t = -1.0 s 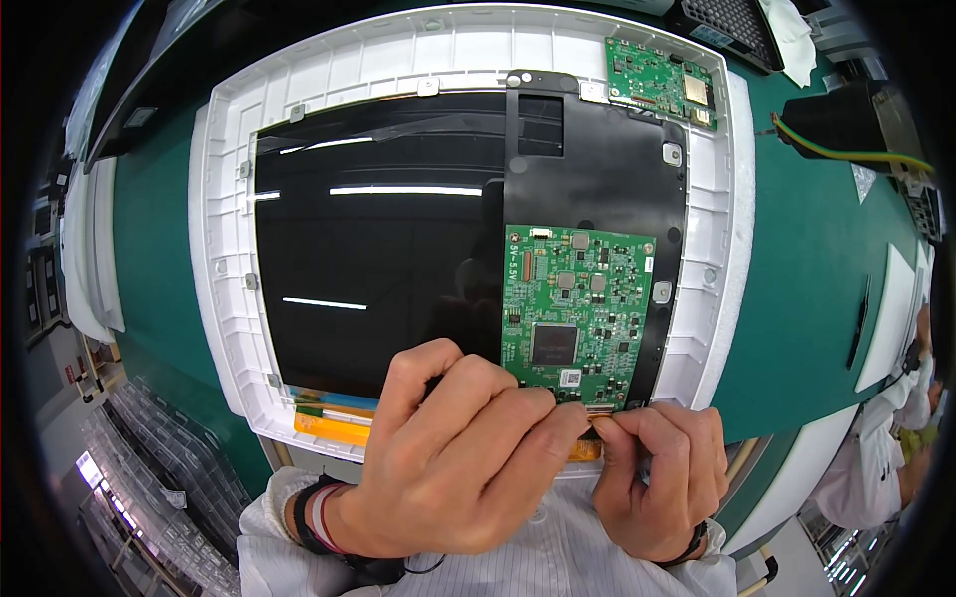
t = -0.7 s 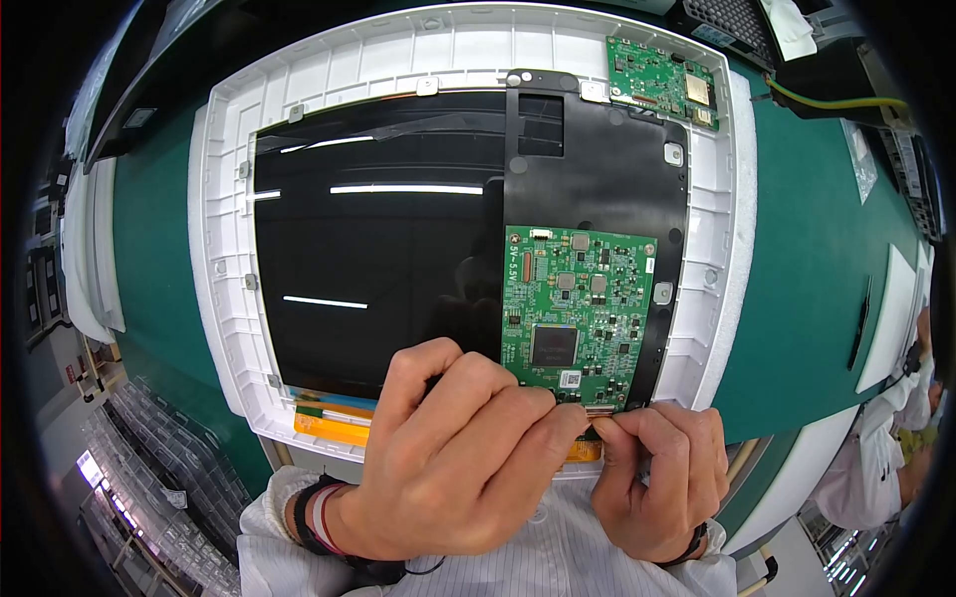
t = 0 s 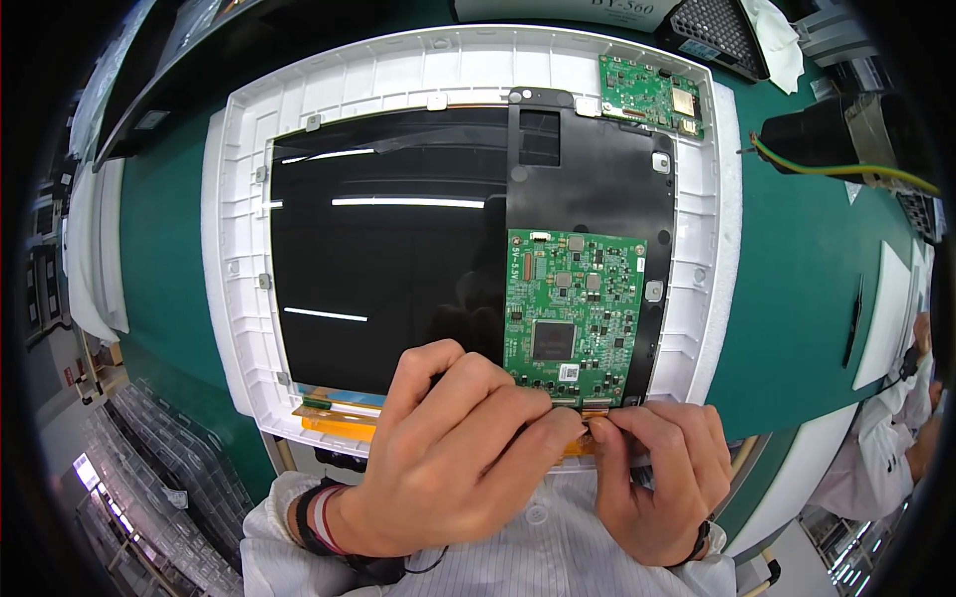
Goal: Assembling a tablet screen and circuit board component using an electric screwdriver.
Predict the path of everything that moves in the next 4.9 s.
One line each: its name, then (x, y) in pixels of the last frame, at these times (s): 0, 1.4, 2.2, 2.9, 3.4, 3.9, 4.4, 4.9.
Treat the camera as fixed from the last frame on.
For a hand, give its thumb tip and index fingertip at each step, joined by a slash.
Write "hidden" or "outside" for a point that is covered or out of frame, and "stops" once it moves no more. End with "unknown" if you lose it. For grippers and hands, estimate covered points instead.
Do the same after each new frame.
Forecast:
right hand: (595, 423)/(619, 413) (594, 419)/(617, 410) (588, 414)/(616, 409) (606, 439)/(598, 414) (598, 416)/(617, 406) (589, 415)/(613, 406) stops

